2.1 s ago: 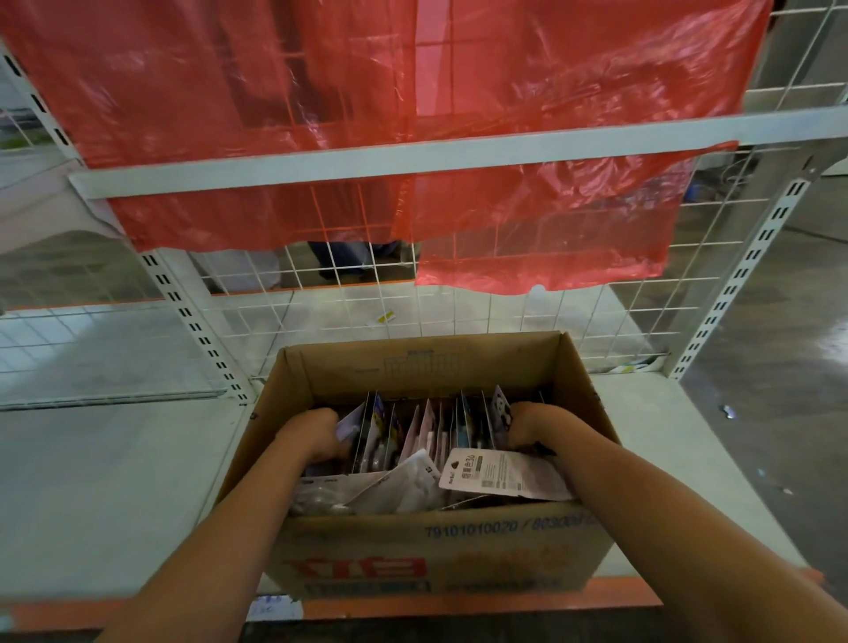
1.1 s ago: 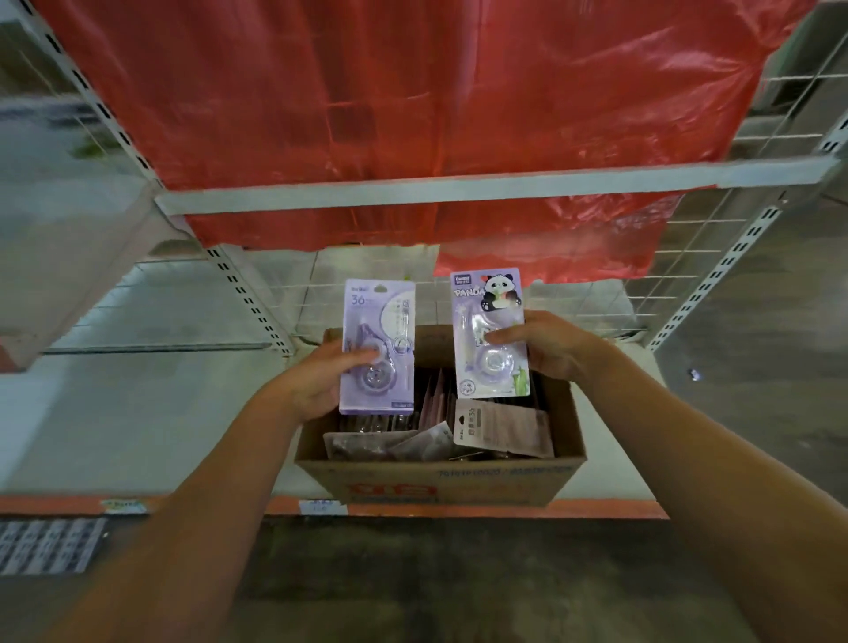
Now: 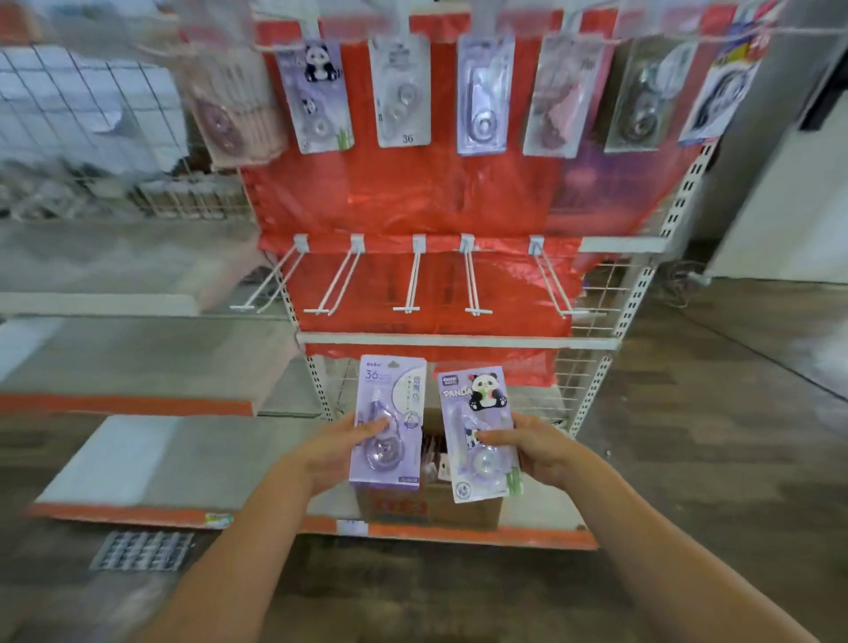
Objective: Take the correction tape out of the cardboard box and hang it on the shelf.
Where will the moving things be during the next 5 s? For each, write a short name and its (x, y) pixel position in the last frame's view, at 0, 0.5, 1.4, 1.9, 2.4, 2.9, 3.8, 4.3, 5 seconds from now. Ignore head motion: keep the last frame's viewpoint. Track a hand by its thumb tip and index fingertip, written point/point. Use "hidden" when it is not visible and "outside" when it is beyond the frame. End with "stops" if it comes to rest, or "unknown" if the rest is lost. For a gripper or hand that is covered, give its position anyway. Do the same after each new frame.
purple 36 correction tape pack: (388, 420) (349, 322) (241, 182) (248, 192) (246, 219) (244, 234) (372, 181) (506, 131) (499, 102)
purple panda correction tape pack: (478, 434) (472, 329) (289, 128) (265, 98) (288, 91) (309, 93) (307, 86) stops
left hand: (393, 425)/(398, 415) (351, 327)/(361, 318) (242, 185)/(259, 177) (251, 194)/(260, 183) (251, 222)/(260, 214) (245, 236)/(262, 234) (372, 186)/(384, 180) (503, 144)/(516, 126) (498, 98)/(500, 96)
right hand: (474, 442)/(469, 427) (464, 339)/(456, 318) (278, 142)/(280, 118) (252, 112)/(263, 97) (270, 95)/(286, 102) (288, 83)/(321, 102) (455, 179)/(456, 177) (577, 181)/(574, 179) (561, 193)/(552, 191)

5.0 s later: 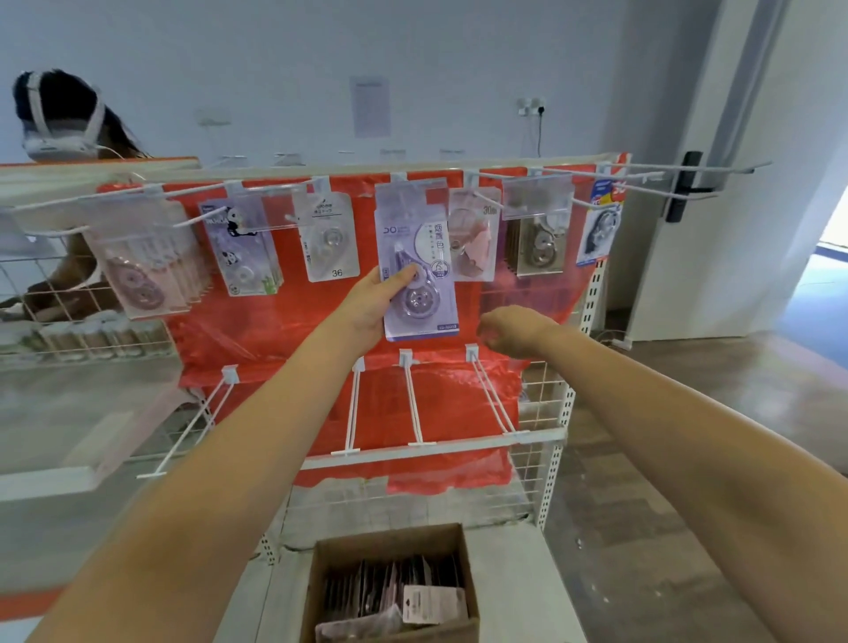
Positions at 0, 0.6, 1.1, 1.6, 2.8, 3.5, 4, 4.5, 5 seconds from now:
purple 36 correction tape pack: (417, 272) (404, 253) (401, 239) stops
blue, red and white PET correction tape pack: hidden hidden hidden hidden hidden hidden (354, 587) (337, 570) (307, 605)
olive-grey 36 correction tape pack: (435, 605) (435, 605) (435, 605) (435, 605) (435, 605) (426, 604) (423, 598) (399, 568) (378, 595)
left hand: (416, 272)/(418, 265) (407, 261)/(414, 262) (401, 253)/(401, 253) (378, 328)/(372, 325) (345, 574)/(339, 584) (360, 599)/(352, 598) (350, 592)/(348, 594) (333, 568)/(337, 566) (312, 596)/(322, 596)
right hand: (485, 336)/(477, 331) (462, 340)/(460, 349) (456, 339)/(458, 349) (458, 342)/(458, 350) (443, 555)/(444, 563) (430, 614)/(426, 580) (421, 619)/(423, 577) (389, 558)/(385, 567) (369, 576)/(355, 585)

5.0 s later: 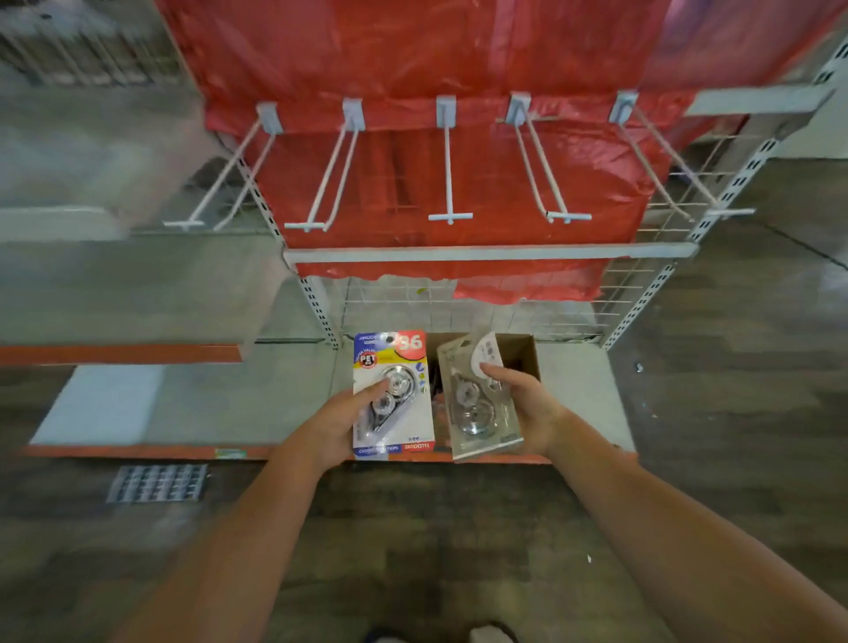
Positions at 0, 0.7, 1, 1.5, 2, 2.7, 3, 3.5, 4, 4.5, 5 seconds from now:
blue, red and white PET correction tape pack: (392, 394) hidden (140, 361) (232, 253) (696, 132) outside outside outside outside outside outside
olive-grey 36 correction tape pack: (478, 395) (407, 451) (361, 413) (472, 325) outside outside outside outside outside outside outside
left hand: (392, 384)/(402, 385) (216, 465)/(240, 453) (4, 423)/(73, 383) (36, 308)/(103, 271) outside outside outside outside outside outside outside
right hand: (473, 376)/(445, 381) (379, 485)/(381, 468) (289, 498)/(322, 407) (378, 439)/(428, 304) outside outside outside outside outside outside outside

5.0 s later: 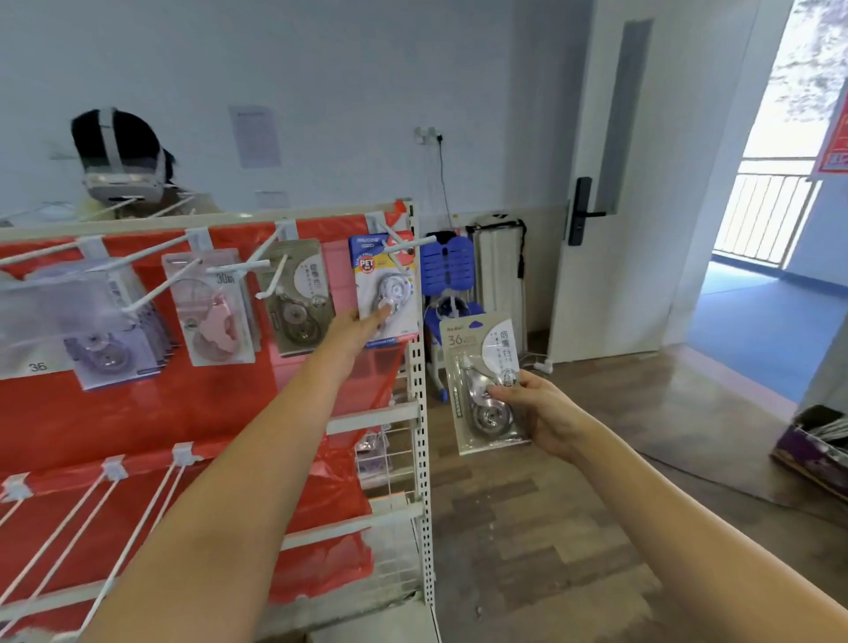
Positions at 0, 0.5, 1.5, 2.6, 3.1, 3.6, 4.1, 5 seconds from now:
olive-grey 36 correction tape pack: (485, 382) (359, 387) (288, 330) (307, 310) stops
left hand: (391, 306)/(378, 316) (307, 378)/(303, 383) (248, 426)/(249, 425) (142, 490)/(143, 469) outside outside outside outside
right hand: (487, 395)/(479, 379) (365, 410)/(355, 385) (285, 356)/(291, 356) (227, 475)/(243, 453) outside outside outside outside

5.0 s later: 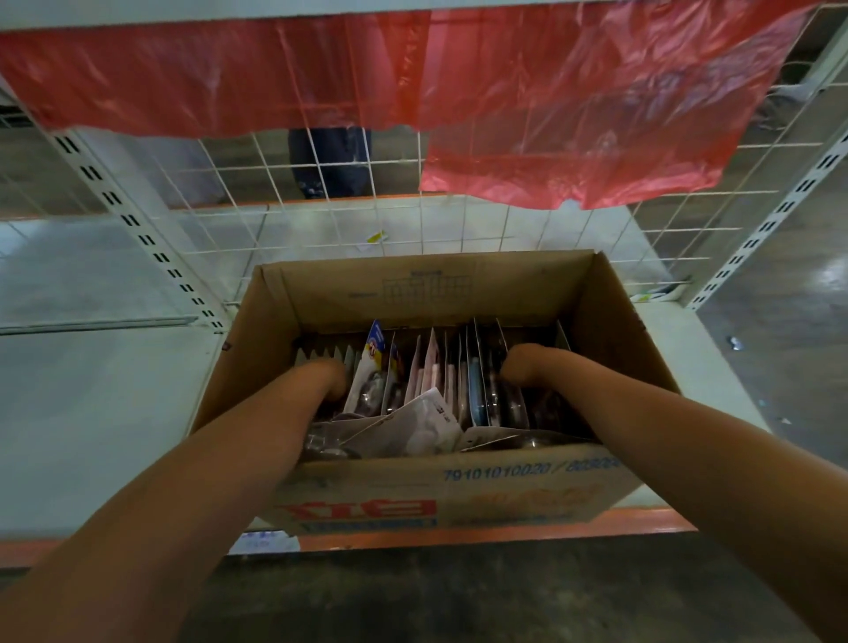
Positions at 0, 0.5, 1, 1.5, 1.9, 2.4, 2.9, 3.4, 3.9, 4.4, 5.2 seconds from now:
second purple panda correction tape pack: hidden (522, 374) (539, 351) (536, 371) (557, 343) (836, 163) hidden hidden hidden hidden hidden
left hand: (338, 386)/(333, 379) (329, 372)/(321, 352) (315, 379)/(304, 379) (323, 385)/(311, 367) (309, 329)/(306, 344) (97, 70)/(189, 151) unknown
right hand: (504, 375)/(508, 391) (516, 352)/(519, 356) (542, 336)/(538, 341) (529, 358)/(532, 357) (549, 311)/(550, 319) outside/(844, 157) unknown

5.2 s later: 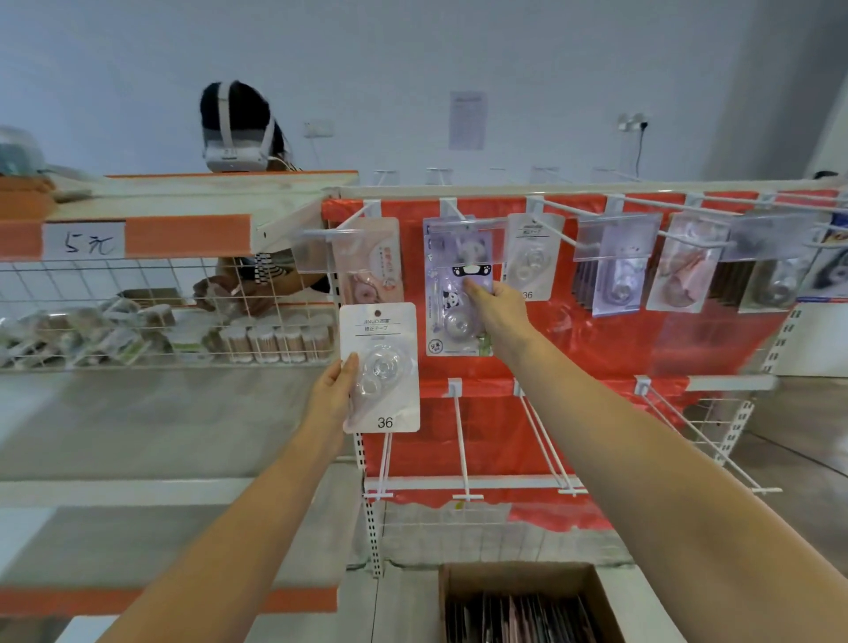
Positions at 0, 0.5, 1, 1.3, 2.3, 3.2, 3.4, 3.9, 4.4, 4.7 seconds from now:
second purple panda correction tape pack: (460, 288) (448, 275) (445, 266) (445, 266) (445, 266) (445, 266) (445, 266) (445, 266) (445, 266) hidden
white 36 correction tape pack: (380, 367) (382, 366) (416, 366) (483, 358) (555, 301) (521, 267) (524, 263) (520, 254) (520, 254) hidden
left hand: (358, 358)/(370, 356) (364, 352)/(373, 353) (399, 352)/(409, 356) (471, 341)/(478, 348) (562, 291)/(572, 299) (509, 262)/(517, 268) (508, 273)/(517, 287) (527, 376)/(517, 382) (530, 525)/(520, 537) (513, 579)/(505, 593)
right hand: (464, 280)/(484, 298) (450, 244)/(450, 271) (498, 328)/(500, 330) (568, 342)/(563, 342) (646, 364)/(637, 364) (586, 356)/(582, 359) (586, 355)/(583, 356) (593, 389)/(588, 385) (627, 519)/(619, 512) (618, 589)/(616, 583)

